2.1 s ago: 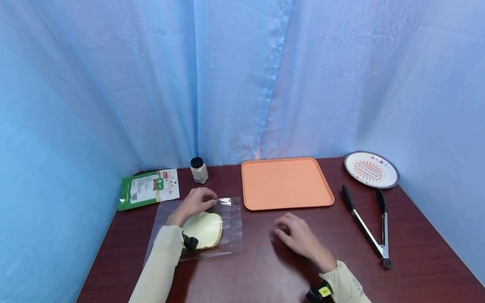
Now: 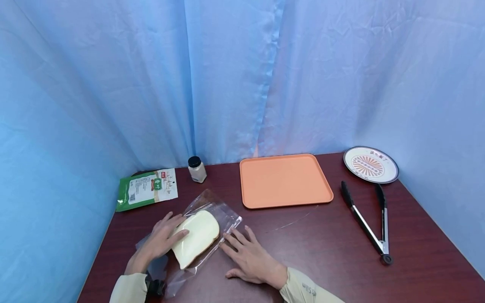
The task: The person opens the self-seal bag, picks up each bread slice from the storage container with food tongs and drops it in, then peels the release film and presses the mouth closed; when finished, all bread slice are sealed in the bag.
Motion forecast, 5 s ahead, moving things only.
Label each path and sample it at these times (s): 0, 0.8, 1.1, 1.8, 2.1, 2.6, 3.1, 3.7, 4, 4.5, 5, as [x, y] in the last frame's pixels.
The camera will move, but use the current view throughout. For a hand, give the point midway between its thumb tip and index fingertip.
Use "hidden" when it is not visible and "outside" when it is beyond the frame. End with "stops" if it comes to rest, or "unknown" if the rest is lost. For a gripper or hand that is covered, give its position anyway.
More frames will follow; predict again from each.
left hand: [192, 222] [187, 243] [182, 240] [167, 224] [171, 222] [174, 225] [170, 219] [158, 242] [161, 242] stops
right hand: [226, 257] [224, 237] [224, 234] [231, 217] [228, 216] [224, 218] [223, 211] [226, 222] [234, 221] [238, 222] [242, 222]

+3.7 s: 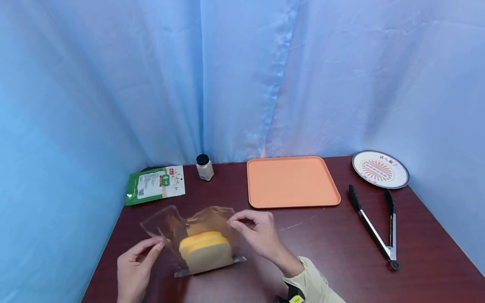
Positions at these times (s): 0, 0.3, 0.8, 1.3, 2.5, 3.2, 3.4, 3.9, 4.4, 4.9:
clear self-seal bag with bread slices: [199, 242] [202, 238] [205, 239] [207, 238] [204, 264] [204, 250] [204, 246] stops
left hand: [166, 237] [169, 237] [170, 238] [170, 237] [175, 248] [184, 231] [184, 227] [188, 210] [187, 207] [185, 206]
right hand: [233, 220] [242, 219] [246, 221] [249, 221] [238, 239] [238, 218] [238, 216] [234, 207] [237, 204] [236, 203]

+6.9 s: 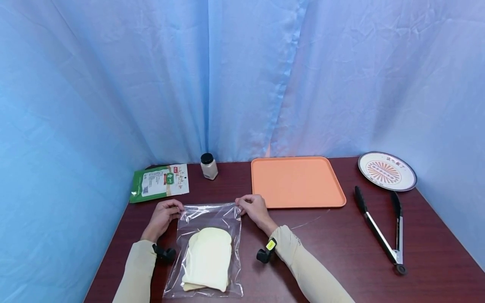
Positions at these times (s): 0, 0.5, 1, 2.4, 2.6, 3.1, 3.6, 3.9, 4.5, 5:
right hand: [241, 201] [238, 204] [238, 205] [243, 206] [246, 205] [227, 196] [199, 206] [197, 208] [210, 208] [218, 205]

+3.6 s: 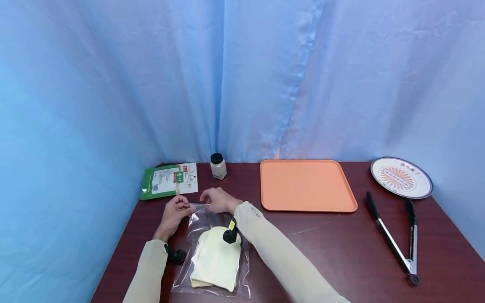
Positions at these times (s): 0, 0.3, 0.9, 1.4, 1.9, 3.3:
clear self-seal bag with bread slices: [216, 247] [216, 247] [215, 247] [216, 247] [216, 247] [216, 236]
right hand: [207, 205] [206, 207] [218, 208] [227, 205] [240, 204] [250, 193]

